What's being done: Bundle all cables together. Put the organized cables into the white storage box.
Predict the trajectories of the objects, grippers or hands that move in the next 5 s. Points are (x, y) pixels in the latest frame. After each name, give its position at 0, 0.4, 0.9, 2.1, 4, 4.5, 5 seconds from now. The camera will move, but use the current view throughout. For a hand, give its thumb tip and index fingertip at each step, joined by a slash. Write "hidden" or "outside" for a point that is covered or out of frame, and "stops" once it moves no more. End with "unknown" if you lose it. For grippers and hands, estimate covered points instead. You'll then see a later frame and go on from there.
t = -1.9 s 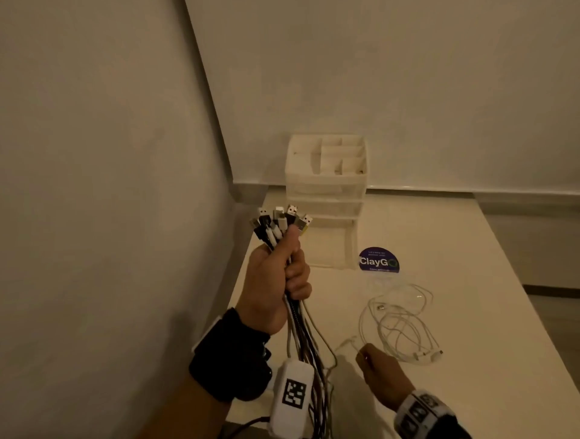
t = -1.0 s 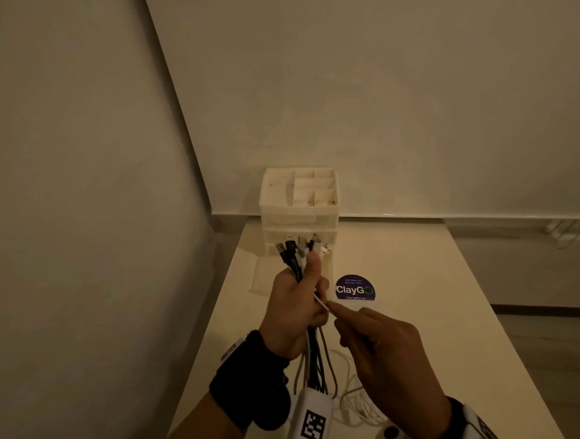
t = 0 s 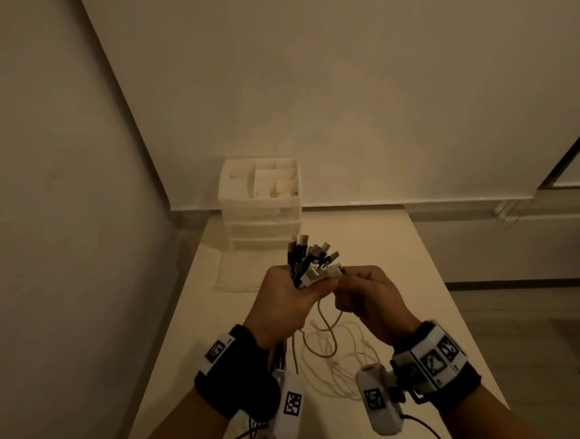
bundle of USB cables: (299, 285) (255, 296) (236, 253) (313, 273) hidden (245, 393) (270, 395)
white cable: (328, 339) (328, 289) (338, 292) (346, 318) hidden hidden hidden
left hand: (334, 279)/(336, 275) (284, 247)/(285, 264) (271, 238)/(266, 245) (330, 278)/(335, 276) unknown
right hand: (336, 285)/(344, 303) (347, 293)/(337, 312) (348, 293)/(352, 312) (341, 269)/(336, 290) unknown

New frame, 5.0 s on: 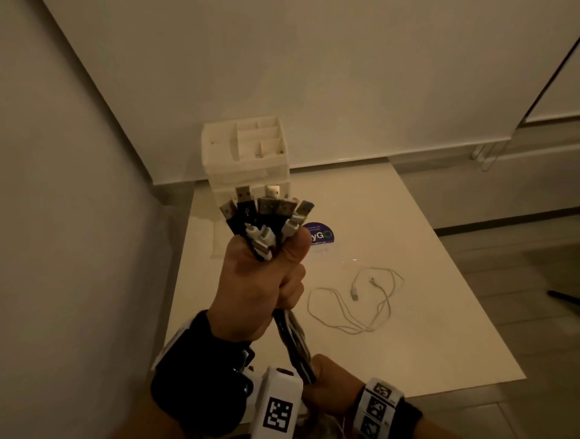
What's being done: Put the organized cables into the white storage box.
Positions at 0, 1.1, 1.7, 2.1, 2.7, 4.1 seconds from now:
bundle of USB cables: (287, 326) (311, 285) (311, 264) (296, 264) (235, 282) (246, 260)
white cable: (362, 312) (362, 312) (369, 258) (324, 294) (313, 289) (340, 286)
left hand: (314, 241)/(290, 267) (307, 230)/(299, 242) (302, 203)/(300, 224) (296, 203)/(296, 229) (206, 210)/(215, 228) (280, 249)/(276, 251)
right hand: (280, 384)/(310, 398) (359, 281)/(351, 273) (348, 201)/(336, 204) (295, 225)/(291, 229) (313, 281)/(316, 305) (348, 287)/(355, 310)

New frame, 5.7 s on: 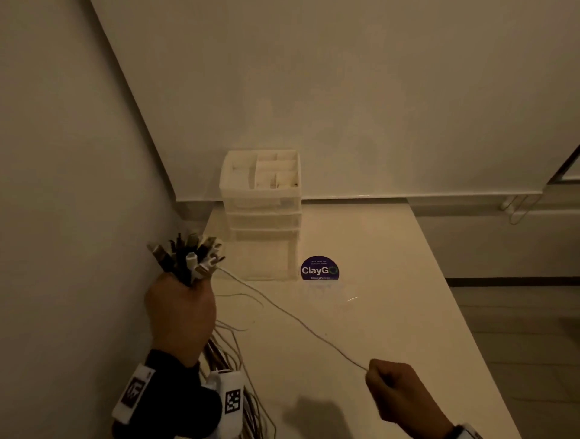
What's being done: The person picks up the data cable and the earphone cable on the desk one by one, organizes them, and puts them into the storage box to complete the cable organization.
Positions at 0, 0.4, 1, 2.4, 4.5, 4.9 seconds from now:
bundle of USB cables: (216, 348) (217, 359) (225, 354) (167, 295) (224, 320) (244, 324)
white cable: (313, 333) (333, 357) (280, 415) hidden hidden hidden
left hand: (208, 263)/(204, 267) (235, 276)/(238, 284) (245, 262)/(223, 284) (107, 130)/(81, 168) unknown

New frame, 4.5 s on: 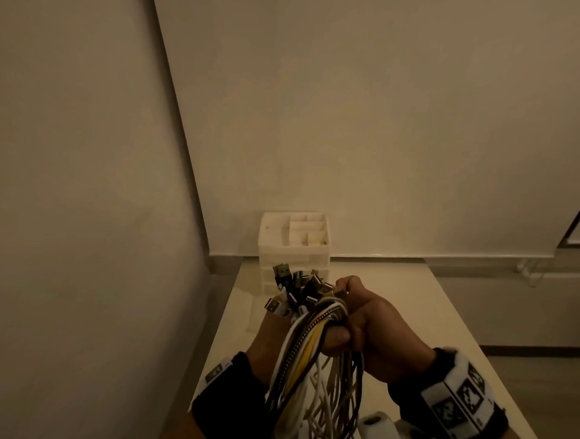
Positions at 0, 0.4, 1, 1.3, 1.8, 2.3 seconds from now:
bundle of USB cables: (313, 348) (327, 354) (362, 285) (359, 282) (348, 246) (334, 234)
right hand: (355, 343)/(345, 294) (346, 342)/(354, 304) (369, 314)/(358, 300) (384, 286)/(375, 279) (333, 335)/(315, 284) (303, 323)/(310, 348)

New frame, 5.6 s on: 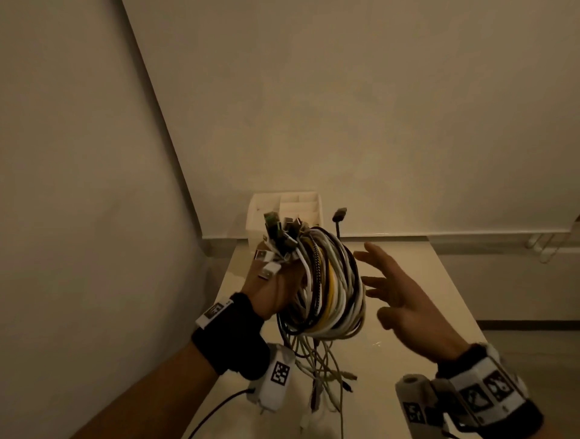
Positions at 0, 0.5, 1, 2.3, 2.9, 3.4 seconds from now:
bundle of USB cables: hidden hidden (312, 294) (294, 238) (291, 238) (299, 258)

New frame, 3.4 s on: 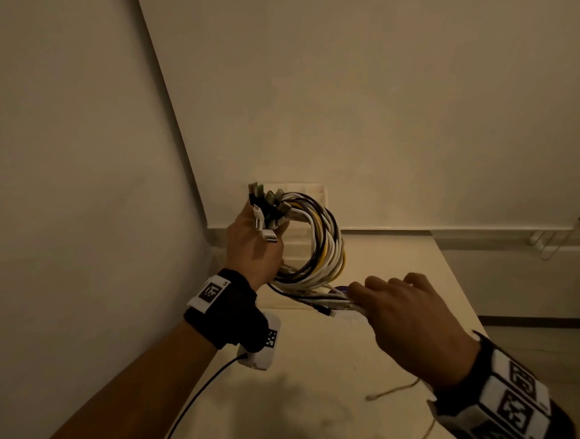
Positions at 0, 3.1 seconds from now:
bundle of USB cables: (308, 244) (259, 258)
left hand: (281, 223)/(278, 198) (289, 240)/(295, 243)
right hand: (359, 307)/(344, 294) (327, 305)/(324, 254)

